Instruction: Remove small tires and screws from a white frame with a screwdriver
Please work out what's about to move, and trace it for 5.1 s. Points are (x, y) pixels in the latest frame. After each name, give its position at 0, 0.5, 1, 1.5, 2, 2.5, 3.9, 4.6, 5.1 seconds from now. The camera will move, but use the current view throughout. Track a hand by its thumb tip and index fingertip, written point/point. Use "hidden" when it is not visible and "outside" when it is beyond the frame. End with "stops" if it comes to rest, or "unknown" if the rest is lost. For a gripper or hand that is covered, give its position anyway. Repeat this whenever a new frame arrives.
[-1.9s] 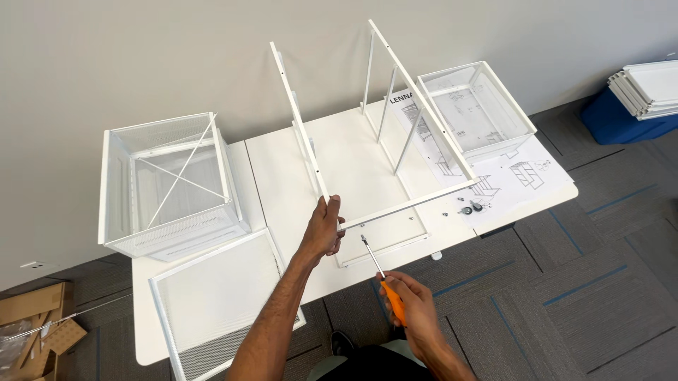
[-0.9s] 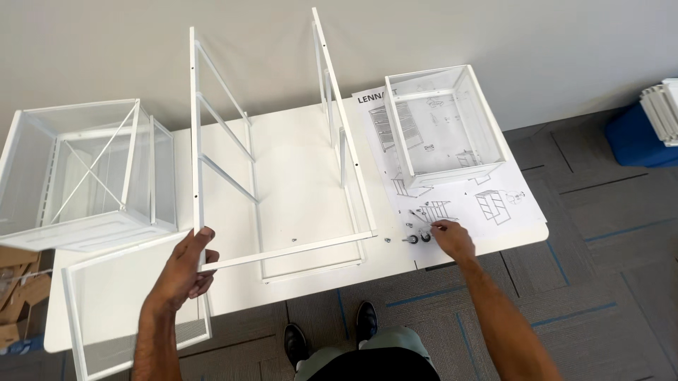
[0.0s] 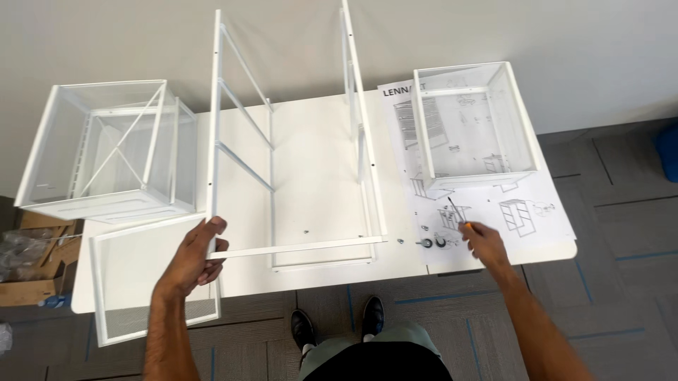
orange-handled screwdriver: (467, 224) (353, 306) (375, 310) (376, 296) (374, 306) (376, 315) stops
white metal frame: (297, 153) (297, 153) (297, 153) (292, 152) (295, 158) (296, 169) stops
small metal screw: hidden hidden hidden (371, 271) (371, 271) (377, 284) (376, 287) stops
left hand: (213, 215)/(224, 232) (237, 246)/(239, 231) (353, 267)/(358, 258) (363, 263)/(364, 257) (361, 274)/(363, 270) (363, 283)/(363, 280) (365, 287)/(368, 282) stops
right hand: (461, 227)/(460, 227) (356, 299)/(340, 311) (376, 307)/(369, 314) (376, 295)/(373, 298) (375, 304)/(368, 309) (372, 313)/(374, 319) (371, 313)/(375, 314) (372, 319)/(381, 318) (371, 317)/(378, 320)

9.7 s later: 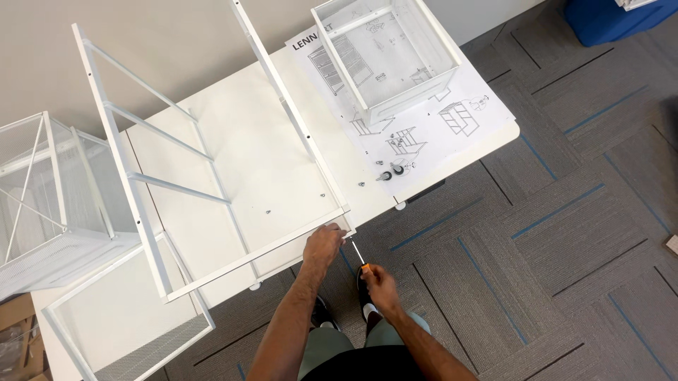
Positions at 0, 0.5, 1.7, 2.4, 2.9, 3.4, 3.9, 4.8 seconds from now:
orange-handled screwdriver: (366, 267) (365, 268) (368, 264) (368, 265) (369, 266) (367, 265) (370, 266) (380, 191)
small metal screw: (352, 240) (352, 240) (351, 238) (352, 238) (352, 239) (351, 239) (352, 241) (362, 171)
right hand: (367, 266)/(364, 266) (359, 270)/(363, 266) (359, 268)/(369, 266) (362, 267)/(365, 264) (357, 267)/(364, 266) (358, 268)/(367, 264) (363, 266)/(368, 263) (376, 196)/(379, 190)

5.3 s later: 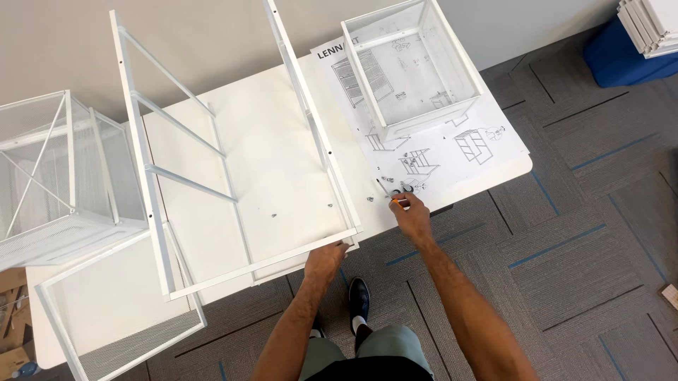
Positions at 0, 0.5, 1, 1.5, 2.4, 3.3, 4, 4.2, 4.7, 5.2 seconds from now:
orange-handled screwdriver: (393, 199) (374, 261) (293, 314) (280, 313) (282, 314) (283, 315) (277, 315) (275, 319) (280, 318) (281, 314)
white metal frame: (239, 153) (239, 153) (255, 155) (261, 157) (260, 156) (250, 161) stops
left hand: (344, 258)/(346, 251) (284, 258)/(285, 251) (258, 269)/(253, 270) (262, 269)/(241, 249) (264, 270)/(239, 250) (247, 258)/(240, 246) (256, 262)/(245, 242) (255, 264)/(245, 244) (235, 248)/(260, 270) (255, 263)/(243, 247)
right hand: (390, 205)/(392, 200) (378, 255)/(373, 257) (289, 314)/(289, 314) (275, 315)/(278, 315) (280, 314)/(278, 314) (276, 320)/(286, 311) (270, 320)/(277, 318) (278, 315)/(265, 319) (277, 320)/(289, 304) (274, 318)/(276, 321)

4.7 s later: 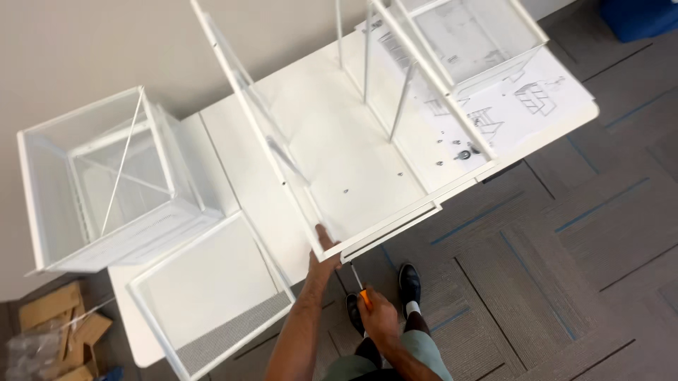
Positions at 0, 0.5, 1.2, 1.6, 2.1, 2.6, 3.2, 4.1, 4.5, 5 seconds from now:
left hand: (321, 223)/(342, 245) (337, 239)/(320, 226) (337, 238)/(323, 227) (336, 243)/(314, 225) (338, 242)/(319, 224) (337, 241)/(318, 224) (336, 239)/(321, 227) (338, 239)/(316, 222) stops
right hand: (361, 295)/(368, 280) (358, 293)/(357, 297) (360, 290)/(356, 300) (373, 290)/(373, 285) (360, 291)/(352, 298) (367, 290)/(354, 299) (362, 291)/(369, 276) (355, 285)/(359, 305) (362, 286)/(354, 297) (362, 289)/(352, 304)

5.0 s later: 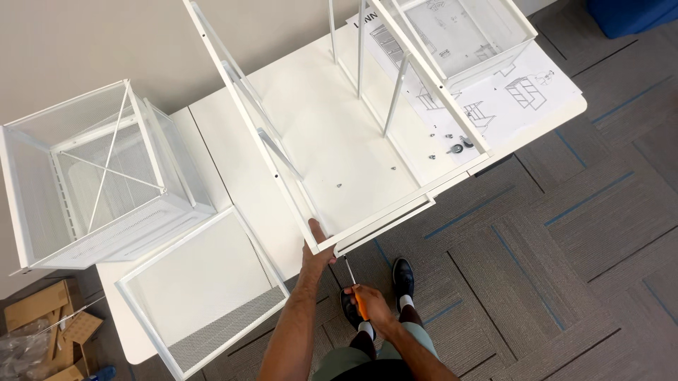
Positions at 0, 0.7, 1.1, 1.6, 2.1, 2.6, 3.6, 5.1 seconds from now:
left hand: (335, 234)/(311, 219) (334, 233)/(310, 218) (328, 226)/(308, 217) (331, 235)/(308, 217) (335, 237)/(332, 234) (336, 240)/(315, 220) (334, 241)/(309, 218) (335, 240)/(308, 217)
right hand: (359, 285)/(349, 300) (359, 283)/(345, 293) (356, 286)/(367, 285) (355, 287)/(356, 282) (359, 281)/(353, 294) (359, 284)/(368, 283) (359, 282)/(351, 289) (354, 286)/(352, 287)

